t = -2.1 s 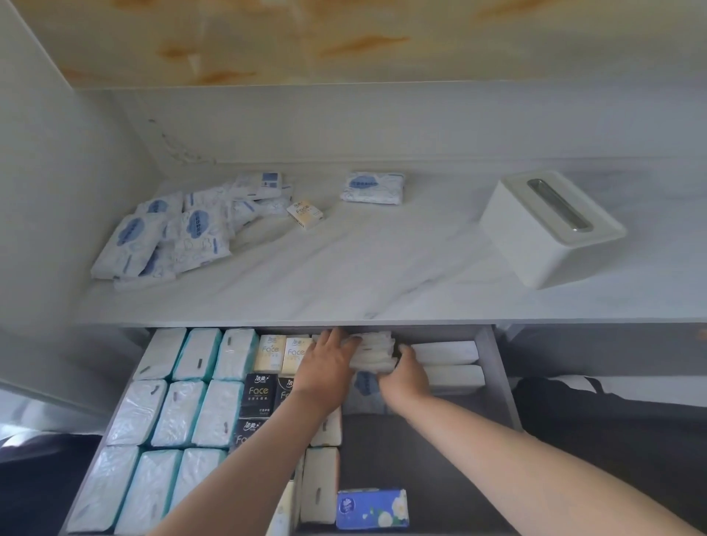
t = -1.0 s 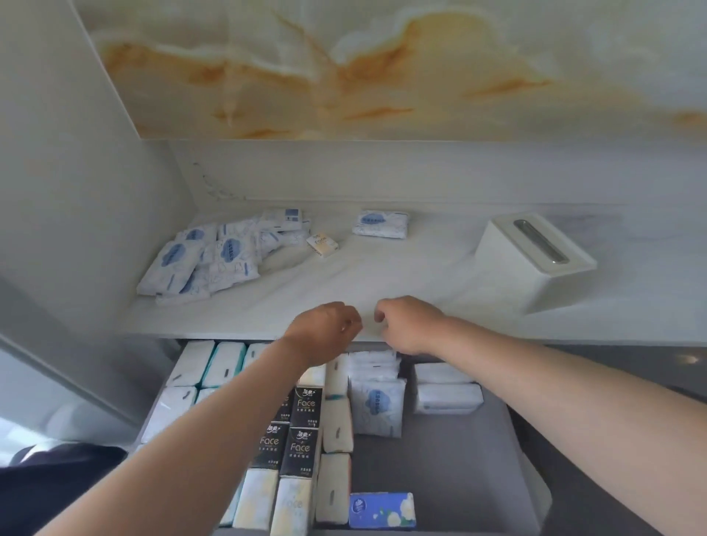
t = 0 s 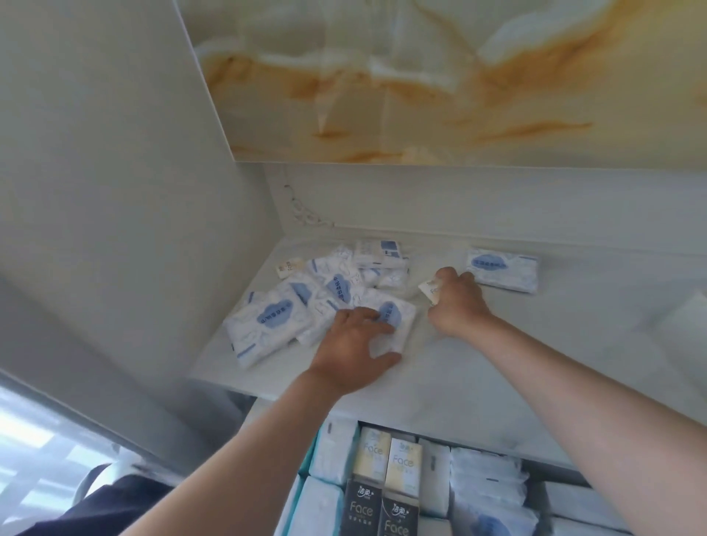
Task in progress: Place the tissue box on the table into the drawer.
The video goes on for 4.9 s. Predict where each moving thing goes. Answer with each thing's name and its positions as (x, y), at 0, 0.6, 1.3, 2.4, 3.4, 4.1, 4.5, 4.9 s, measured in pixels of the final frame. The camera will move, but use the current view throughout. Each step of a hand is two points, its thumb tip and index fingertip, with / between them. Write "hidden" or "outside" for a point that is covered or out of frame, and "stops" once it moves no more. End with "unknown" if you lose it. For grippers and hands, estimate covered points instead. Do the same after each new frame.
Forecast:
small yellow pocket tissue pack: (432, 290) (370, 316) (387, 327) (421, 447) (410, 446) (403, 438) stops
small yellow pocket tissue pack: (291, 267) (295, 267) (314, 268) (357, 438) (369, 443) (376, 434) stops
white and blue soft tissue pack: (387, 320) (410, 354) (410, 354) (410, 354) (410, 354) (408, 341) (412, 362) (423, 413)
white and blue soft tissue pack: (268, 322) (268, 322) (268, 322) (268, 322) (268, 322) (280, 333) (296, 345) (341, 353)
left hand: (396, 352)/(391, 323) (284, 278)/(283, 250) (313, 284)/(306, 257) (337, 466)/(375, 432) (358, 460)/(371, 436) (263, 349)/(268, 306) (303, 336)/(281, 315) (337, 338)/(324, 313)
right hand: (437, 309)/(438, 282) (384, 327)/(366, 297) (399, 339)/(389, 302) (426, 458)/(435, 484) (430, 487)/(425, 451) (412, 358)/(410, 336) (413, 395)/(427, 305) (438, 398)/(433, 377)

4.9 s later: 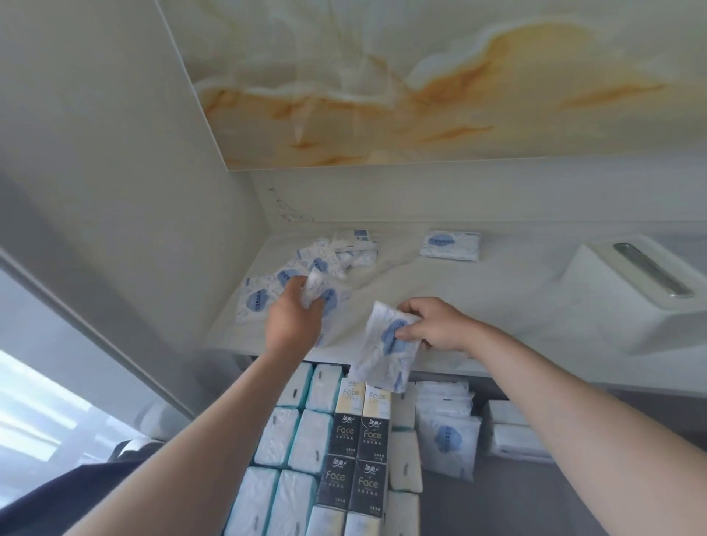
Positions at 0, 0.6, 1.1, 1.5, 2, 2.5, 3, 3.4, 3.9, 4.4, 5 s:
white and blue soft tissue pack: (387, 346) (423, 418) (459, 450) (456, 443) (459, 436) (452, 433) (454, 437) (448, 443) stops
white and blue soft tissue pack: (320, 298) (402, 412) (456, 438) (457, 433) (457, 425) (453, 423) (454, 420) (447, 426) stops
white and blue soft tissue pack: (451, 245) (451, 245) (451, 245) (451, 245) (451, 245) (451, 245) (451, 245) (451, 245) (450, 242) (401, 276) (421, 310)
white and blue soft tissue pack: (287, 277) (287, 277) (287, 277) (287, 277) (287, 277) (287, 277) (287, 277) (287, 277) (287, 277) (332, 286) (360, 317)
left hand: (319, 295)/(308, 279) (429, 372)/(424, 365) (447, 458)/(451, 433) (426, 437)/(440, 416) (434, 448)/(443, 419) (433, 437)/(441, 386) (434, 435)/(448, 394) (432, 337)/(442, 324) (373, 278)/(371, 261) (331, 279)/(330, 270) (367, 320)/(336, 291)
right hand: (397, 333)/(393, 320) (429, 404)/(429, 357) (490, 456)/(476, 440) (478, 464)/(487, 429) (466, 440)/(463, 429) (467, 448)/(464, 407) (462, 451)/(476, 406) (471, 335)/(462, 324) (439, 277)/(444, 241) (409, 282)/(395, 278) (432, 303)/(433, 296)

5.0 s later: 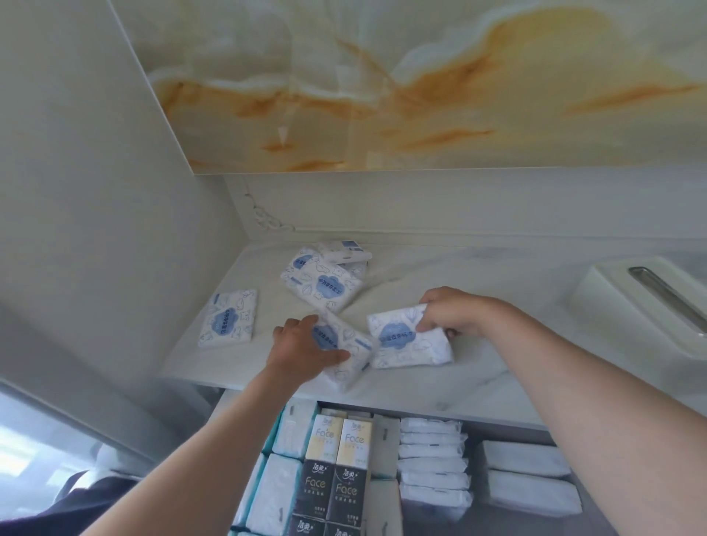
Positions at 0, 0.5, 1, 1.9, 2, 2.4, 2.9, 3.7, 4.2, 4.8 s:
white and blue soft tissue pack: (409, 337) (357, 337) (365, 373) outside outside (431, 521) (441, 519) outside stops
white and blue soft tissue pack: (337, 348) (352, 371) (360, 405) (450, 525) (457, 526) (431, 504) (442, 505) (435, 502) stops
white and blue soft tissue pack: (228, 318) (228, 318) (228, 318) (228, 318) (228, 318) (228, 318) (228, 318) (228, 318) (242, 314) (356, 352)
white and blue soft tissue pack: (326, 284) (326, 284) (326, 284) (326, 284) (326, 284) (326, 284) (326, 284) (326, 284) (311, 303) (401, 351)
left hand: (345, 350)/(313, 313) (303, 348)/(297, 317) (356, 371)/(342, 347) outside/(454, 518) outside/(458, 532) (415, 525)/(415, 489) (411, 519)/(438, 462) (304, 361)/(317, 337) (267, 341)/(256, 314) (357, 367)/(371, 361)
right hand: (420, 332)/(421, 322) (373, 324)/(381, 328) (382, 379)/(376, 366) outside/(491, 532) outside outside/(454, 466) outside/(470, 471) (358, 365)/(350, 343) (339, 332)/(331, 297) (427, 362)/(437, 367)

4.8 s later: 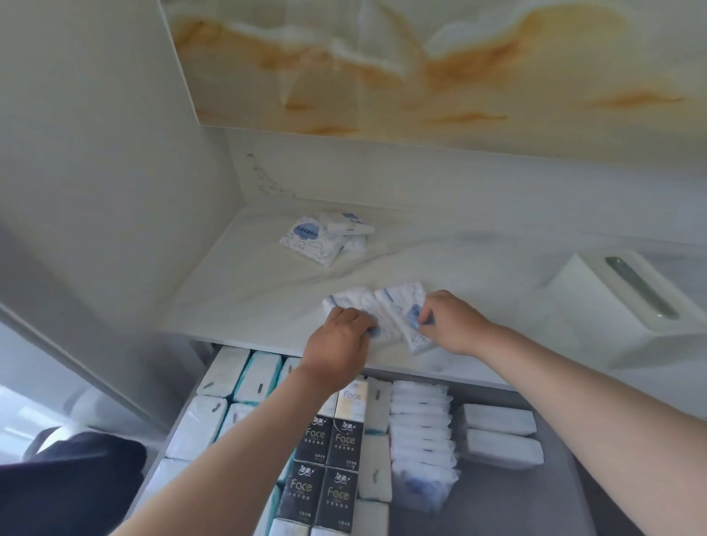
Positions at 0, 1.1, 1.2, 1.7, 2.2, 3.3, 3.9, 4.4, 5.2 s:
white and blue soft tissue pack: (359, 316) (351, 327) (350, 330) (366, 353) (426, 469) (425, 478) (427, 492) (423, 476) (423, 476)
white and blue soft tissue pack: (409, 314) (367, 319) (364, 319) (377, 356) (431, 470) (417, 489) (418, 508) (417, 499) (417, 499)
left hand: (362, 329)/(373, 325) (339, 300)/(319, 284) (358, 317)/(329, 287) (362, 356)/(358, 325) (417, 469)/(423, 430) (405, 499)/(404, 463) (407, 492)/(432, 438) (381, 394)/(393, 359) (327, 270)/(316, 237)
right hand: (424, 329)/(433, 334) (375, 319)/(390, 301) (372, 318)/(382, 297) (392, 359)/(389, 323) (450, 479)/(455, 453) (435, 506)/(466, 461) (443, 531)/(452, 444) (419, 403)/(416, 385) (354, 259)/(345, 213)

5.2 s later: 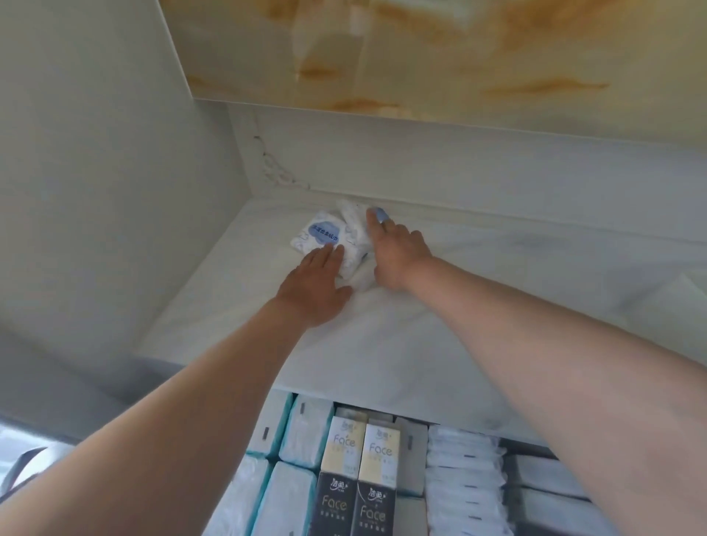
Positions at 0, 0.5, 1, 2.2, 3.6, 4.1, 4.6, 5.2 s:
white and blue soft tissue pack: (329, 240) (341, 284) (355, 313) (406, 374) (411, 379) (416, 401) outside outside
white and blue soft tissue pack: (367, 221) (359, 256) (356, 287) (420, 343) (408, 365) (421, 384) outside outside
white and blue soft tissue pack: (373, 239) (373, 239) (359, 233) (466, 337) (391, 321) (406, 350) (482, 503) outside
left hand: (350, 283)/(337, 241) (343, 303)/(351, 292) (353, 298)/(342, 259) (404, 352)/(380, 349) (390, 309)/(380, 311) (418, 365)/(385, 313) outside/(483, 454) outside/(482, 492)
right hand: (382, 268)/(372, 211) (383, 283)/(363, 261) (377, 271)/(366, 236) (480, 378)/(507, 320) (419, 338)/(433, 301) (437, 365)/(453, 303) outside/(497, 447) outside

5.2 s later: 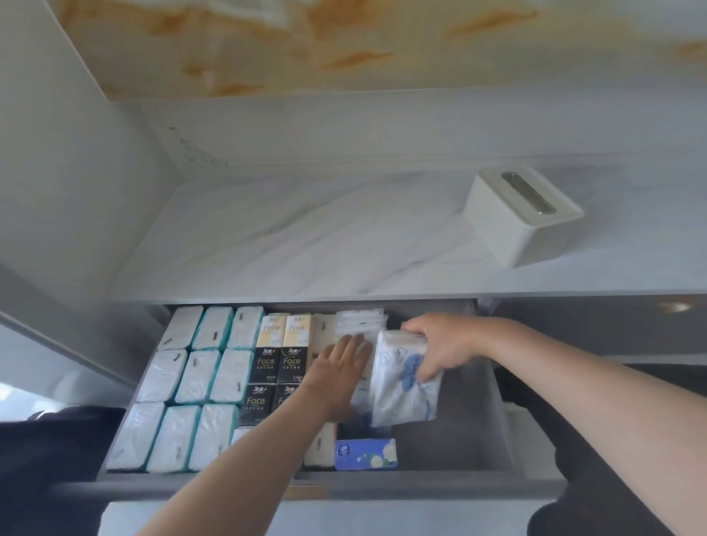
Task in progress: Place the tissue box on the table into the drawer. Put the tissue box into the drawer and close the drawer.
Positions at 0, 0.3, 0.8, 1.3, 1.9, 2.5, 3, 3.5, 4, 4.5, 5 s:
white plastic tissue box: (521, 214) (521, 214) (521, 214) (521, 214) (521, 214) (521, 214) (521, 214) (521, 214) (510, 209) (426, 223) (395, 264)
white and blue soft tissue pack: (398, 379) (385, 387) (377, 388) (364, 397) (374, 405) (366, 398) stops
white and blue soft tissue pack: (402, 378) (389, 388) (380, 391) (364, 406) (375, 414) (365, 410) stops
white and blue soft tissue pack: (408, 378) (393, 388) (383, 395) (364, 416) (371, 423) (365, 423) stops
left hand: (364, 408)/(368, 339) (356, 391)/(365, 348) (346, 380)/(359, 346) (370, 399)/(366, 337) (369, 383)/(361, 343) (329, 343)/(336, 315) (363, 352)/(357, 318) (406, 266)/(413, 256) (474, 217)/(468, 196) (421, 220)/(417, 202) (398, 245)/(354, 213)
right hand: (419, 381)/(413, 356) (409, 386)/(407, 362) (399, 398)/(401, 371) (367, 415)/(364, 383) (377, 365)/(380, 360) (377, 357)/(384, 328) (364, 363)/(371, 326) (457, 237)/(438, 241) (515, 244)/(509, 216) (456, 221)/(451, 197) (408, 251)/(426, 231)

